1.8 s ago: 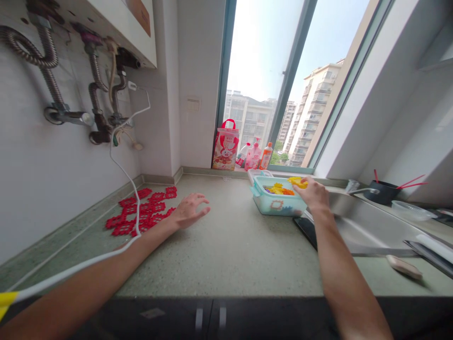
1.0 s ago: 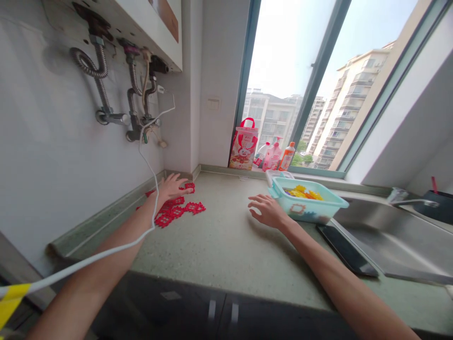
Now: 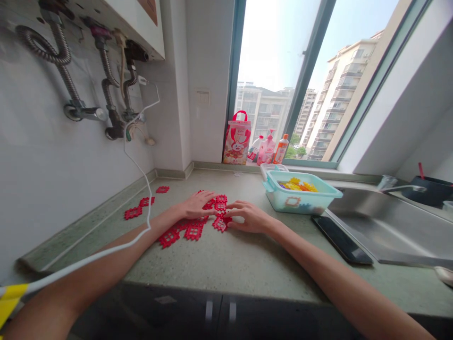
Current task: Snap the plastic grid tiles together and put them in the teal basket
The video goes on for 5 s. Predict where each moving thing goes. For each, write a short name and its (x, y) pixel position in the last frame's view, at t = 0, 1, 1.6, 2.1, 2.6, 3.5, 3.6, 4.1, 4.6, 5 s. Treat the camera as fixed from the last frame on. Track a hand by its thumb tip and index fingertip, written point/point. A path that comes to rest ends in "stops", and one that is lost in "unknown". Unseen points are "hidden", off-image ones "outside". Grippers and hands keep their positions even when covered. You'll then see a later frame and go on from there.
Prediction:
joined red grid tiles: (221, 206) (226, 204) (242, 191) (307, 160) (303, 179) (288, 184) (284, 185) stops
small stack of red grid tiles: hidden hidden hidden hidden hidden hidden hidden hidden (203, 198) (212, 202)
red grid tile: (162, 190) (162, 190) (162, 190) (162, 190) (162, 190) (162, 190) (162, 190) (162, 190) (184, 193) (201, 196)
red grid tile: hidden (225, 209) (226, 201) (226, 201) (226, 201) (226, 201) (226, 201) (225, 201) (236, 206) (238, 206)
left hand: (217, 214)/(221, 196) (216, 216)/(225, 212) (214, 215)/(220, 195) (216, 212)/(220, 197) (215, 209)/(217, 201) (215, 210)/(217, 203) (215, 209)/(217, 202) (215, 212)/(220, 201) (187, 193)/(186, 195) (204, 200)/(202, 199)
right hand: (228, 225)/(222, 219) (236, 211)/(231, 209) (244, 196)/(243, 190) (307, 167)/(314, 157) (299, 181)/(299, 177) (293, 183)/(288, 175) (292, 179)/(292, 170) (229, 214)/(223, 202) (236, 209)/(236, 207) (238, 211)/(238, 208)

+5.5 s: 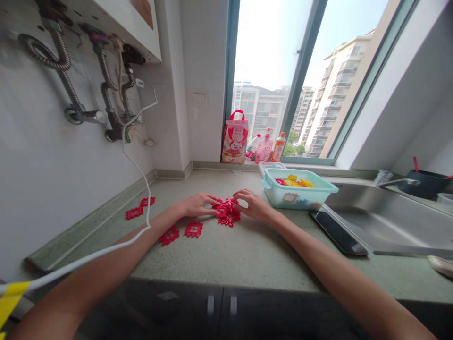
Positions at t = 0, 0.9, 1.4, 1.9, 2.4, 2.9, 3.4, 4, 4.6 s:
small stack of red grid tiles: (229, 206) (244, 190) (291, 163) (290, 172) (288, 181) (288, 181) (288, 181) hidden hidden
bunch of red grid tiles: (226, 216) (229, 214) (229, 214) (229, 214) (229, 214) (231, 218) (244, 189) (288, 180) (290, 181)
red grid tile: hidden (210, 201) (215, 200) (211, 197) (208, 194) (204, 191) (201, 189) (199, 189) (205, 171)
left hand: (218, 215)/(222, 207) (213, 208)/(214, 198) (215, 207)/(216, 195) (220, 216)/(223, 209) (218, 217)/(219, 202) (203, 196)/(200, 181) (200, 194)/(197, 180) (200, 195)/(198, 183) (205, 176)/(197, 165)
right hand: (234, 206)/(232, 203) (243, 196)/(242, 193) (286, 166)/(289, 167) (267, 177)/(264, 175) (236, 206)/(233, 204) (236, 220)/(232, 216) (250, 195)/(247, 188) (292, 177)/(298, 183) (221, 218)/(214, 203)

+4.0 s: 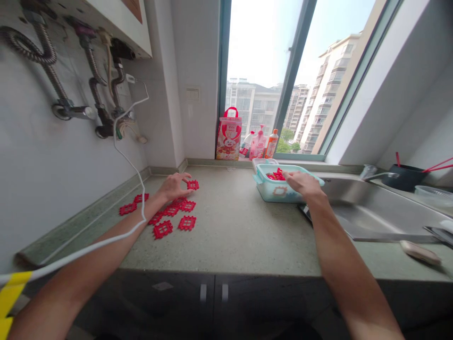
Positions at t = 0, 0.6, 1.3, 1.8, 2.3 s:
red grid tile: (193, 185) (197, 167) (274, 153) (287, 175) (287, 175)
red grid tile: (187, 223) (187, 223) (205, 213) (217, 207) (219, 204)
left hand: (193, 191)/(192, 179) (198, 172)/(190, 161) (275, 159)/(272, 154) (240, 168)/(240, 166) unknown
right hand: (282, 172)/(287, 178) (213, 211)/(207, 197) (219, 209)/(217, 203) (222, 210)/(222, 206) (220, 210)/(224, 207)

